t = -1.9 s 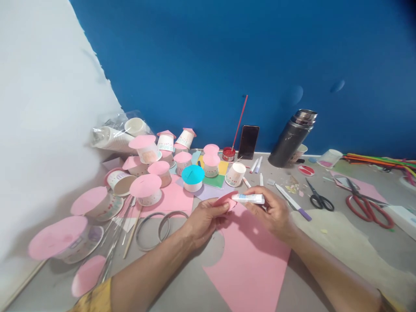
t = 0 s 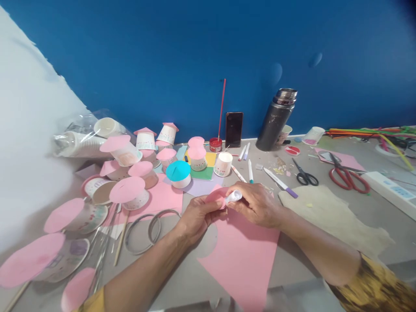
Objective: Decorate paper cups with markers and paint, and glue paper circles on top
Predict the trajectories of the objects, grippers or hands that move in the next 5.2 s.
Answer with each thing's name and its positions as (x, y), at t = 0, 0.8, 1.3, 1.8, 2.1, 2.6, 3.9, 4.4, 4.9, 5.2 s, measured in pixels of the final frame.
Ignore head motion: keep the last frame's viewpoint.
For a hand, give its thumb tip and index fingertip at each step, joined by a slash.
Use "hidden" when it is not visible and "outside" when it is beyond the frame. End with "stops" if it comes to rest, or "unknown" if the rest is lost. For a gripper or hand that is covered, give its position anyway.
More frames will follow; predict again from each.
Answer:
pink paper circle: (218, 197) (218, 195) (209, 189) (218, 194) (219, 193) (228, 186) (215, 195) (209, 202) (212, 204) (214, 207)
white glue stick: (233, 198) (236, 196) (236, 183) (235, 186) (235, 186) (245, 181) (235, 186) (288, 149) (236, 180) (236, 181)
left hand: (227, 202)/(228, 198) (226, 201)/(226, 199) (220, 195)/(219, 197) (225, 201)/(224, 204) (226, 200)/(225, 205) (220, 198)/(215, 201) (220, 197)/(215, 186) (217, 195)/(214, 192) (221, 199)/(216, 194) (222, 203)/(217, 200)
right hand: (229, 200)/(229, 200) (230, 199)/(232, 198) (230, 192)/(230, 182) (227, 197)/(229, 185) (226, 197)/(228, 185) (233, 189)/(236, 180) (225, 196)/(228, 185) (285, 149)/(290, 143) (221, 197)/(228, 182) (226, 193)/(228, 179)

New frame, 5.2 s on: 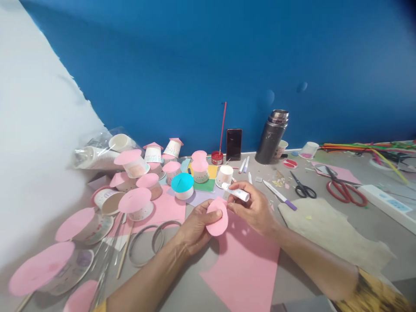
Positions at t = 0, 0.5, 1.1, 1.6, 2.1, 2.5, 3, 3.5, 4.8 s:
pink paper circle: (216, 217) (216, 222) (214, 216) (217, 219) (217, 218) (216, 216) (221, 223) (223, 230) (221, 206)
white glue stick: (237, 192) (235, 196) (242, 207) (241, 215) (240, 208) (238, 193) (236, 198) (233, 205) (240, 201)
left hand: (225, 213)/(220, 210) (226, 218)/(222, 218) (223, 210)/(221, 210) (224, 211)/(226, 213) (225, 213)/(225, 215) (224, 208)/(225, 207) (223, 211)/(219, 216) (223, 216)/(224, 220) (217, 203)/(214, 198)
right hand: (228, 203)/(230, 191) (227, 207)/(226, 194) (237, 209)/(231, 204) (234, 217)/(230, 212) (234, 210)/(231, 206) (229, 202)/(228, 190) (233, 205)/(228, 197) (228, 212)/(223, 202) (239, 204)/(229, 204)

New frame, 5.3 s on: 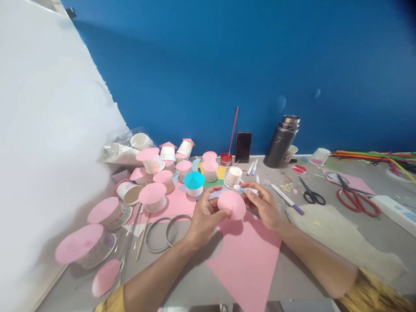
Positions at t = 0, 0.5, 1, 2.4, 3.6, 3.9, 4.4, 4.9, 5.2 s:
pink paper circle: (231, 206) (232, 207) (232, 206) (231, 210) (234, 205) (231, 200) (223, 213) (219, 208) (222, 211)
white glue stick: (246, 190) (245, 192) (245, 187) (279, 167) (273, 173) (273, 173) (274, 172) (244, 191) (230, 208)
left hand: (234, 210)/(221, 189) (239, 214)/(238, 211) (231, 207)/(233, 206) (234, 208)/(235, 211) (232, 205)/(232, 205) (216, 190)/(231, 195) (214, 189)/(228, 195) (202, 186)/(223, 191) (207, 187)/(230, 195)
right hand: (245, 190)/(241, 188) (238, 202)/(240, 191) (241, 193)/(242, 186) (273, 168)/(273, 167) (239, 204)/(241, 209) (237, 205)/(234, 208) (274, 172)/(280, 165) (244, 193)/(240, 185) (230, 210)/(226, 206)

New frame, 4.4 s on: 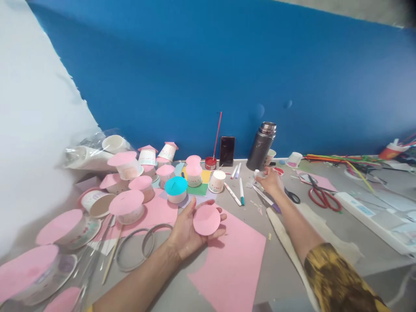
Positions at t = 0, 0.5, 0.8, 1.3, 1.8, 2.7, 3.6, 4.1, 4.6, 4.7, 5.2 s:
pink paper circle: (207, 219) (204, 213) (207, 217) (208, 219) (210, 219) (213, 215) (214, 213) (210, 219) (209, 224) (209, 224) (213, 211)
white glue stick: (256, 175) (227, 196) (212, 214) (210, 217) (215, 213) (214, 214) (217, 210) (211, 223) (212, 220) (212, 219) (219, 211)
left hand: (197, 195)/(212, 200) (184, 193)/(207, 196) (189, 193)/(214, 201) (189, 193)/(219, 201) (185, 193)/(212, 197) (193, 196)/(220, 200) (211, 208)/(215, 217) (194, 196)/(213, 204) (203, 202)/(220, 207) (203, 202)/(220, 206) (211, 211)/(208, 216)
right hand: (256, 175)/(261, 169) (227, 197)/(223, 189) (213, 216)/(210, 212) (213, 215)/(210, 216) (214, 213)/(212, 210) (216, 212)/(214, 215) (218, 209)/(216, 209) (210, 223)/(209, 222) (213, 217)/(208, 215) (214, 217)/(208, 215) (217, 210)/(215, 208)

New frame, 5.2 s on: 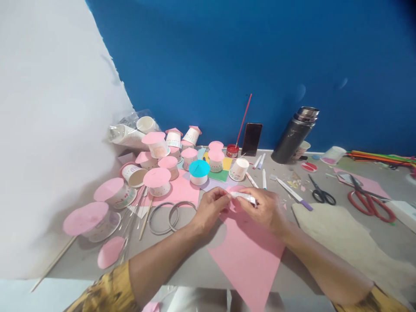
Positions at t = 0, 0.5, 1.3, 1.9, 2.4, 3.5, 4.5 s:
pink paper circle: (232, 197) (233, 198) (231, 208) (231, 203) (231, 201) (241, 214) (241, 214)
white glue stick: (244, 197) (243, 197) (237, 203) (241, 198) (242, 197) (275, 168) (271, 174)
white decorated paper cup: (239, 169) (239, 169) (239, 169) (239, 169) (239, 169) (242, 168) (245, 181)
left hand: (233, 196)/(229, 201) (232, 205)/(234, 196) (231, 209)/(237, 199) (230, 207)/(240, 195) (230, 206)/(239, 193) (247, 173)/(242, 162) (242, 191)/(246, 175)
right hand: (239, 196)/(236, 194) (239, 195)/(237, 197) (238, 201)/(231, 201) (239, 196)/(238, 198) (241, 196)/(244, 202) (272, 166)/(269, 169) (268, 171)/(264, 176)

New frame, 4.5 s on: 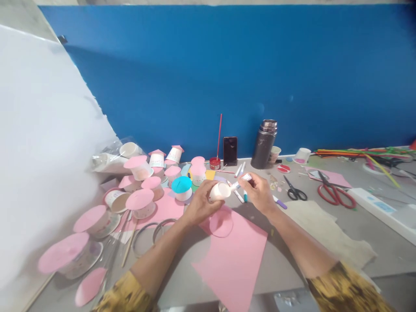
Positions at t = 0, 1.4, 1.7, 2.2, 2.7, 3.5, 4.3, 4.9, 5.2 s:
pink paper circle: (221, 223) (221, 223) (221, 223) (229, 182) (218, 190) (221, 197) (217, 201) (217, 193) (213, 188)
white decorated paper cup: (220, 192) (206, 193) (200, 191) (217, 206) (214, 205) (214, 208) (213, 210) (215, 206) (214, 202)
left hand: (221, 200)/(223, 186) (209, 192)/(206, 185) (207, 193)/(200, 183) (222, 212)/(209, 185) (221, 209)/(208, 183) (221, 212)/(218, 191) (224, 213)/(215, 187) (212, 196)/(203, 180) (212, 195)/(206, 179)
right hand: (239, 180)/(238, 184) (246, 184)/(246, 183) (231, 200)/(232, 201) (241, 182)/(240, 184) (234, 189)/(230, 190) (237, 190)/(230, 186) (227, 200)/(224, 197) (228, 208)/(219, 193) (226, 207)/(219, 194)

